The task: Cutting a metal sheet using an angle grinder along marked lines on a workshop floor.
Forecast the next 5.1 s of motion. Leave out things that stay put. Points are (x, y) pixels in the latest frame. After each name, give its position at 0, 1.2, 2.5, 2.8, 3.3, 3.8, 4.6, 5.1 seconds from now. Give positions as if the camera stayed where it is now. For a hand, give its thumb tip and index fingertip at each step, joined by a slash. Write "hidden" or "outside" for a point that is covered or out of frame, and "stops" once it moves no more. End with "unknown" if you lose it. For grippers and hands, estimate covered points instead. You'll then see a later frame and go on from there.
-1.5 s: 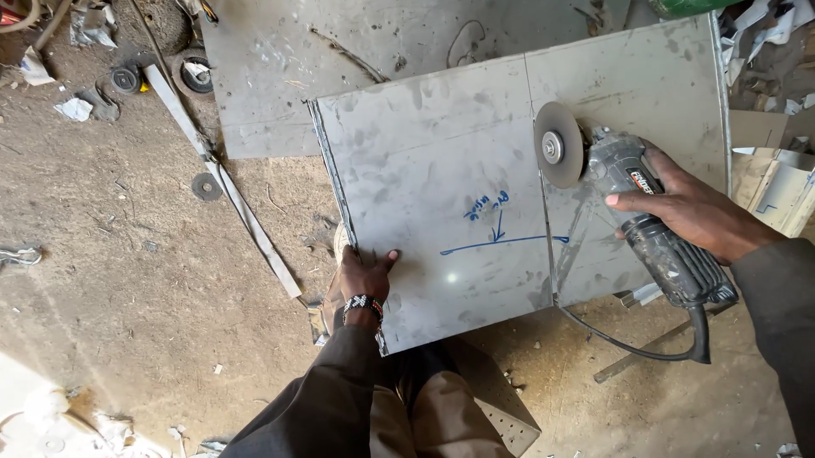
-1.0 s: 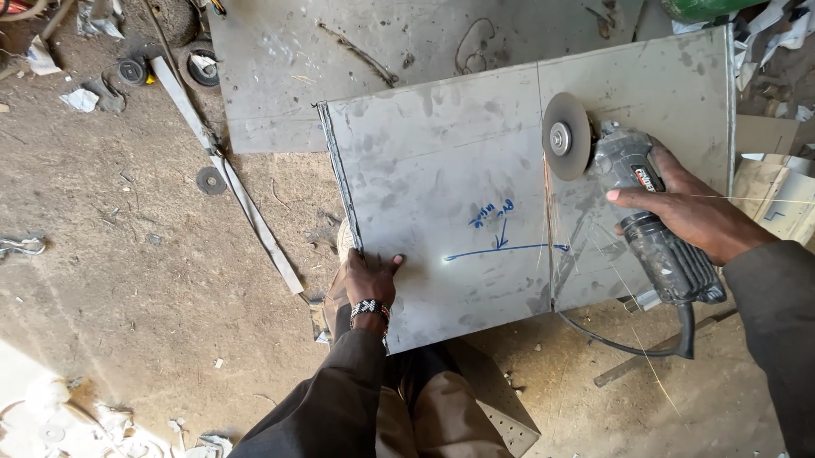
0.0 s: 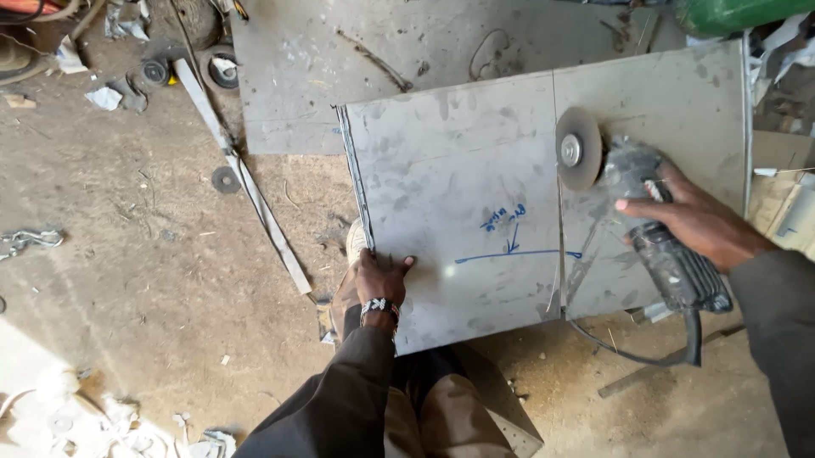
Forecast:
corded angle grinder: (649, 214) (648, 203) (649, 171) (653, 181) (642, 188) (649, 175) (653, 159) (654, 147)
right hand: (616, 201)/(664, 158) (616, 192)/(661, 151) (612, 160)/(665, 107) (616, 171)/(659, 118) (608, 176)/(656, 132) (615, 164)/(663, 119) (617, 150)/(667, 98) (617, 136)/(671, 91)

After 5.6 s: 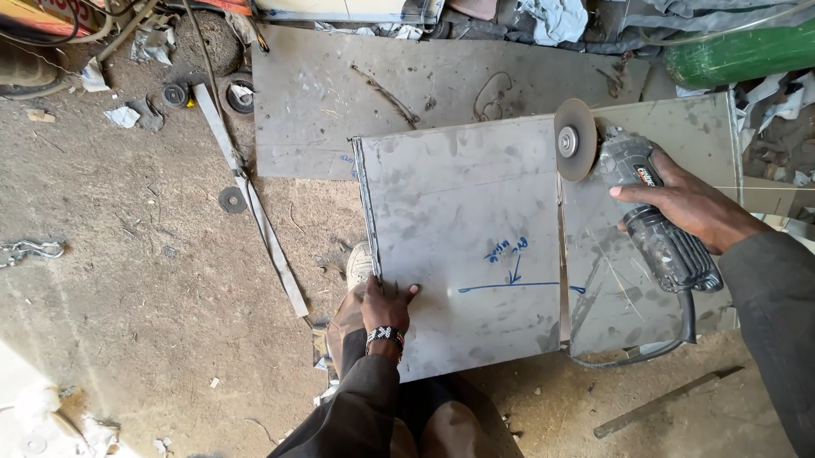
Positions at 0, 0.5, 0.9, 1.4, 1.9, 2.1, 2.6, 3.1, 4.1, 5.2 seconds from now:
corded angle grinder: (644, 201) (647, 187) (664, 181) (755, 234) (777, 358) outside outside outside outside outside
welded sheet metal box: (550, 235) (549, 236) (549, 232) (542, 221) (539, 225) (550, 243) (793, 324) (550, 230) (514, 286) (518, 286)
left hand: (418, 288)/(383, 278) (418, 288)/(384, 281) (416, 284)/(385, 282) (360, 197)/(355, 247) (362, 91)/(332, 118) (378, 154)/(382, 92) (743, 100)/(664, 172) (370, 205)/(363, 204) (365, 252)/(354, 246) (364, 254)/(352, 248)
right hand: (615, 190)/(659, 150) (613, 174)/(663, 134) (650, 168)/(672, 118) (741, 236)/(730, 212) (772, 360)/(753, 343) outside/(808, 383) outside outside/(776, 456) outside outside

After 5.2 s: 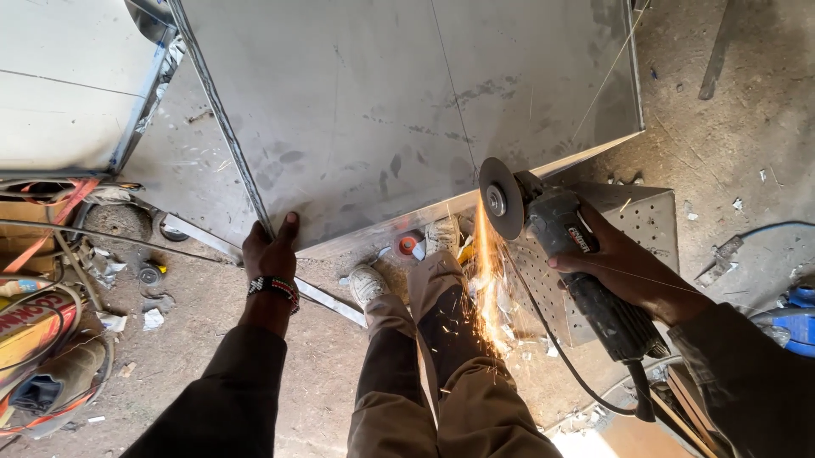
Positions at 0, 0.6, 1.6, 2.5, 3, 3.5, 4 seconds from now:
corded angle grinder: (579, 261) (574, 241) (593, 281) (592, 261) (581, 258) (569, 239) (564, 232)
left hand: (295, 214)/(290, 221) (295, 220)/(292, 238) (276, 217)/(289, 244) (310, 225)/(298, 242) stops
right hand: (550, 258)/(559, 195) (543, 245)/(544, 198) (566, 288)/(576, 213) (568, 270)/(565, 211) (557, 267)/(555, 208) (539, 244)/(553, 180) (537, 237)/(545, 179)

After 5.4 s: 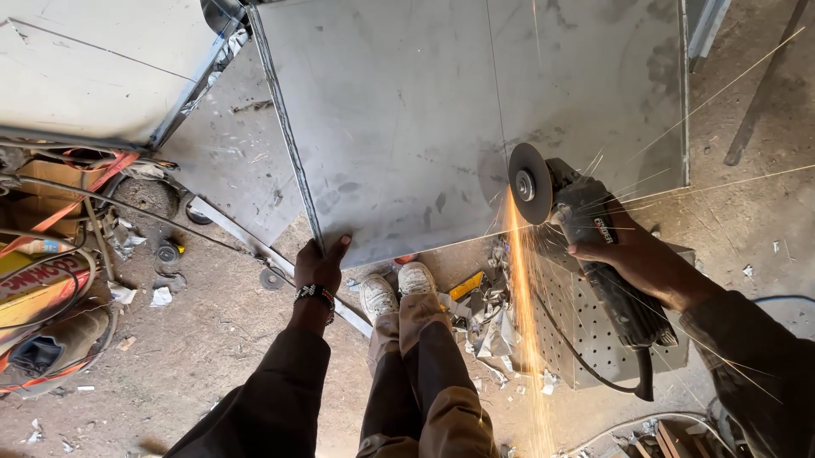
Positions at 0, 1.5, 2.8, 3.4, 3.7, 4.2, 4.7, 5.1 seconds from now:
corded angle grinder: (599, 244) (593, 247) (604, 266) (594, 241) (594, 250) (591, 234) (584, 218) (582, 205)
right hand: (573, 252)/(576, 201) (565, 249)/(578, 197) (583, 274)/(583, 219) (566, 244)/(574, 188) (564, 253)/(581, 197) (564, 243)/(568, 200) (559, 229)/(562, 178) (552, 213)/(560, 168)

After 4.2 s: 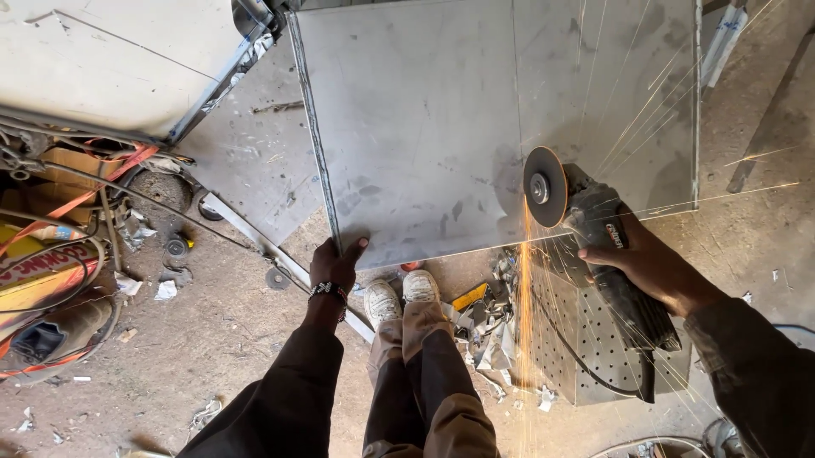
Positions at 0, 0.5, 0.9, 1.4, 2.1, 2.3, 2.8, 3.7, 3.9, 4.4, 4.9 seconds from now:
corded angle grinder: (607, 248) (601, 232) (600, 220) (603, 234) (599, 235) (598, 231) (598, 219) (612, 242) (611, 239) (603, 212) (593, 218)
right hand: (582, 255)/(586, 214) (578, 241)/(580, 193) (572, 226)/(579, 183) (583, 249)/(584, 194) (576, 245)/(582, 197) (573, 240)/(579, 208) (574, 227)/(578, 175) (595, 246)/(594, 196) (592, 242)/(589, 195) (581, 217)/(590, 164) (572, 220)/(572, 172)

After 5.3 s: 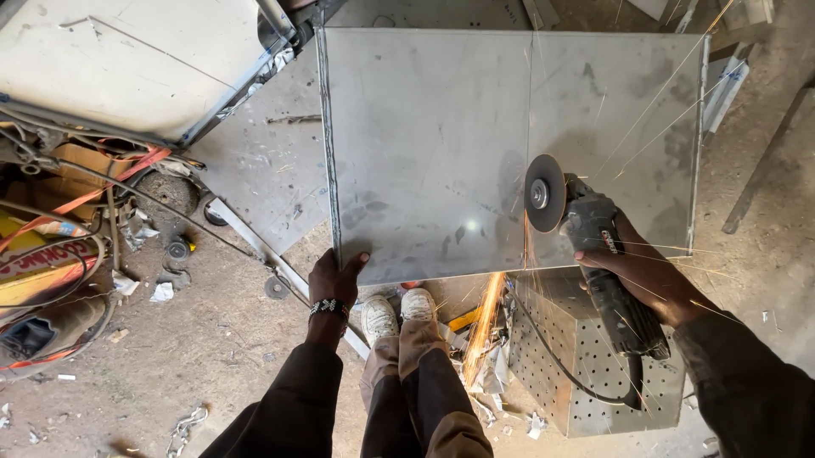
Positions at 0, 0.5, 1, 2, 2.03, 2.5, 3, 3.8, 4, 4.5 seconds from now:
corded angle grinder: (601, 252) (606, 244) (601, 251) (589, 260) (588, 254) (589, 244) (584, 245) (583, 240) (578, 245) (585, 227)
right hand: (577, 256)/(585, 205) (585, 254)/(593, 203) (581, 255)/(584, 211) (567, 260)/(576, 225) (567, 260)/(576, 222) (566, 244)/(577, 204) (562, 256)/(575, 214) (560, 243)/(572, 207) (555, 247)/(566, 212) (563, 227)/(566, 189)

